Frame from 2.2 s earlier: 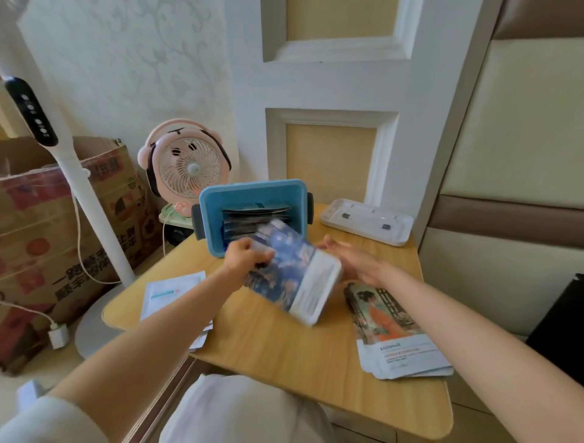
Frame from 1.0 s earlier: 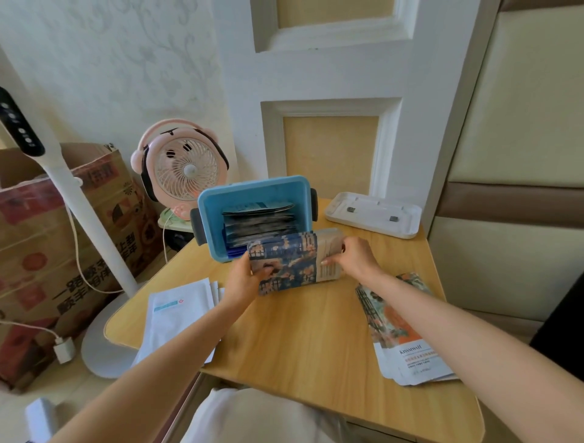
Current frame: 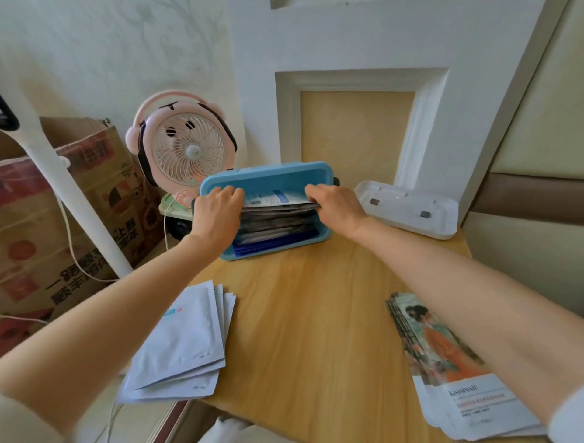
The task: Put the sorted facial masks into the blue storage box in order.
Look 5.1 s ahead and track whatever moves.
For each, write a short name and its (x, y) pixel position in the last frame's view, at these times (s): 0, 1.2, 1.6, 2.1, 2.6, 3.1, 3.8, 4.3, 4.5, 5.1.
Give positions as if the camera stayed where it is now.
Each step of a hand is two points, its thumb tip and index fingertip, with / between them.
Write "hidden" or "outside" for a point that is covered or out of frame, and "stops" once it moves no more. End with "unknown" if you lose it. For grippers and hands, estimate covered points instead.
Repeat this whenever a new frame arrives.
stack of orange illustrated facial masks: (454, 367) (454, 367) (474, 366) (432, 337) (335, 321) (332, 296) (335, 289) (333, 289) (313, 236) (280, 196)
left hand: (224, 212)/(229, 210) (339, 275)/(341, 255) (446, 432)/(445, 329) (426, 391)/(381, 292) (304, 311)/(294, 292) (306, 307)/(301, 285) (309, 307)/(314, 290) (281, 293)/(286, 275) (250, 251)/(253, 243) (231, 215)/(234, 201)
right hand: (324, 201)/(314, 202) (373, 236)/(365, 229) (464, 305)/(483, 331) (414, 314)/(413, 296) (376, 302)/(368, 279) (358, 298)/(358, 275) (363, 295)/(369, 271) (381, 282)/(371, 267) (362, 236)/(361, 233) (325, 200)/(320, 196)

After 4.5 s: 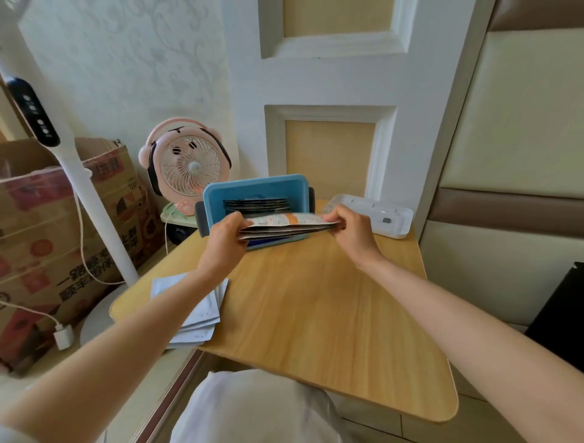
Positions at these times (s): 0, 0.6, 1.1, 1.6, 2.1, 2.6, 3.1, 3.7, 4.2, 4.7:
stack of orange illustrated facial masks: (287, 225) (265, 200) (266, 199) (264, 196) stops
stack of white facial masks: (192, 311) (192, 311) (192, 311) (192, 311) (192, 311) (195, 302) (277, 283) (294, 273) (298, 279) (297, 260)
left hand: (241, 239)/(243, 233) (226, 215)/(229, 204) (231, 220)/(234, 211) (232, 202)/(237, 193) (202, 233)/(203, 228) (190, 297)/(168, 321) (266, 290)/(259, 268) (283, 283)/(259, 249) (279, 282)/(268, 247) (276, 276)/(271, 251)
right hand: (326, 228)/(325, 225) (301, 205)/(298, 202) (294, 204)/(287, 196) (290, 191)/(286, 192) (265, 237)/(257, 229) (200, 295)/(207, 294) (287, 283)/(273, 267) (305, 279)/(319, 245) (317, 283)/(319, 239) (314, 270)/(325, 255)

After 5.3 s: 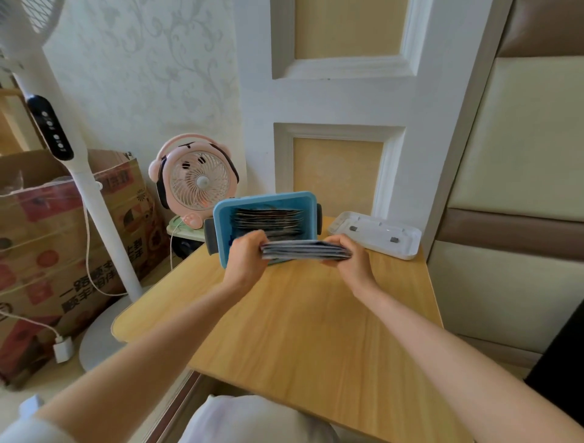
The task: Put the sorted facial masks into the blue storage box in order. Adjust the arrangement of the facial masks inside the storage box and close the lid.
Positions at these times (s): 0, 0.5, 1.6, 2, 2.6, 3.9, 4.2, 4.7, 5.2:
stack of blue patterned facial masks: hidden hidden hidden hidden hidden (309, 246) (335, 277) (323, 285) (320, 293)
stack of orange illustrated facial masks: (266, 213) hidden hidden hidden hidden hidden (349, 274) (342, 287) (336, 289)
stack of white facial masks: (304, 249) (305, 222) (275, 211) (269, 212) (265, 210) hidden hidden (350, 289) (347, 289)
blue storage box: (266, 227) (266, 227) (266, 227) (266, 227) (266, 229) (304, 267) (317, 278) (310, 276) (307, 277)
left hand: (264, 254)/(265, 256) (268, 228)/(279, 213) (237, 218)/(242, 214) (247, 220)/(245, 207) (231, 224)/(232, 212) (257, 222)/(247, 218) (310, 197)/(309, 184) (317, 205)/(319, 179) (334, 240)/(318, 238)
right hand: (325, 254)/(321, 248) (327, 234)/(324, 218) (296, 220)/(298, 210) (292, 205)/(292, 199) (319, 212)/(319, 198) (367, 287)/(363, 287) (349, 345)/(347, 364) (354, 228)/(362, 238) (355, 229)/(354, 245)

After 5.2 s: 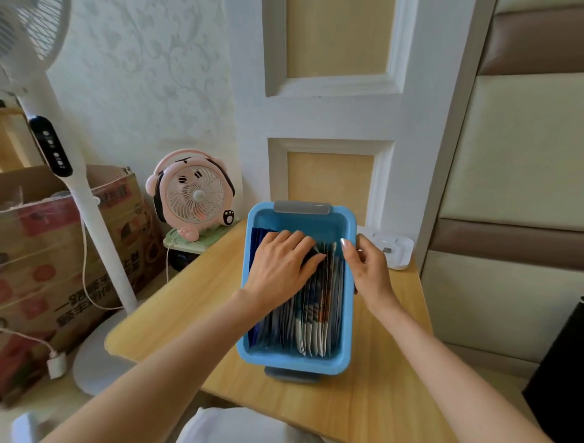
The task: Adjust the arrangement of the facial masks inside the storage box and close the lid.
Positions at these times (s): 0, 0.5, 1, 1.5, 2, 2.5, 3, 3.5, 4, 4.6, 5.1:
stack of blue patterned facial masks: (309, 303) (308, 306) (309, 301) (314, 303) (316, 308) (309, 301) (310, 311) (306, 306) (305, 309) (307, 286) (308, 268)
left hand: (322, 251)/(307, 249) (331, 245)/(315, 255) (313, 227)/(298, 251) (312, 236)/(294, 255) (305, 256)/(300, 268) (303, 231)/(278, 241) (318, 249)/(316, 249) (323, 260)/(322, 262) (320, 263)/(337, 254) (339, 281)/(328, 242) (310, 266)/(278, 236)

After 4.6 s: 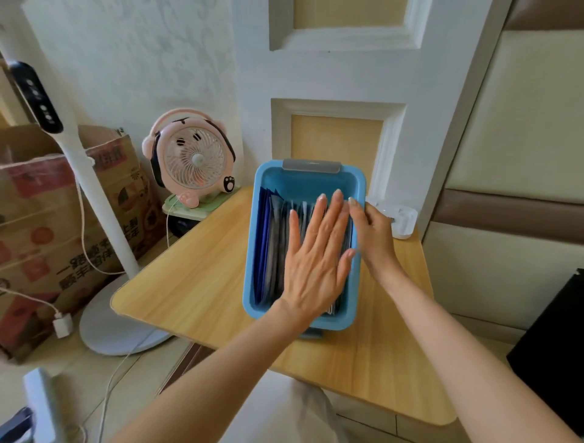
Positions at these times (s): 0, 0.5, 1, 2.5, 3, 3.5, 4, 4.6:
stack of blue patterned facial masks: (314, 251) (317, 232) (322, 249) hidden hidden hidden hidden hidden
blue storage box: (304, 245) (304, 242) (304, 242) (335, 258) (334, 256) (331, 262) (332, 262) (326, 263)
left hand: (349, 245)/(338, 205) (319, 230)/(286, 198) (318, 225)/(287, 194) (265, 219)/(262, 233) (264, 217)/(259, 230) (287, 219)/(263, 238) (333, 236)/(328, 210) (340, 239)/(324, 218)
right hand: (351, 200)/(347, 219) (351, 194)/(357, 221) (352, 202)/(350, 228) (393, 240)/(409, 246) (388, 239)/(404, 247) (381, 219)/(396, 224) (354, 229)/(352, 231) (341, 226)/(348, 230)

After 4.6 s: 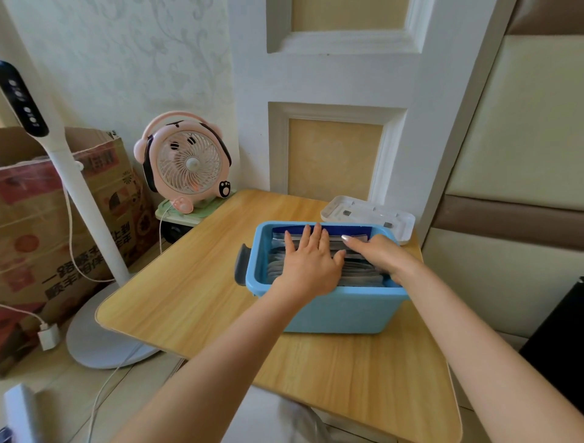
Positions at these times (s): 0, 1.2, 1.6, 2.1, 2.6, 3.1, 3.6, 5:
stack of blue patterned facial masks: hidden hidden (333, 257) (329, 293) (326, 286) (325, 284) (327, 284) (332, 258)
stack of orange illustrated facial masks: hidden hidden (345, 265) (346, 289) (343, 289) (340, 287) (342, 288) (349, 268)
stack of white facial masks: hidden hidden (349, 277) (358, 292) (357, 292) (354, 292) (355, 292) (358, 283)
blue storage box: (327, 274) (328, 275) (316, 262) (315, 272) (314, 267) stops
left hand: (342, 249)/(324, 227) (347, 255)/(324, 227) (333, 270)/(317, 217) (347, 242)/(342, 217) (379, 241)/(352, 222) (366, 257)/(360, 212) (368, 259)/(355, 216) (338, 265)/(296, 233)
right hand: (342, 235)/(349, 239) (381, 270)/(393, 261) (353, 192)/(332, 163) (326, 193)/(309, 175) (332, 180)/(319, 172) (333, 177)/(319, 173) (331, 177)/(319, 173) (329, 188)/(322, 171)

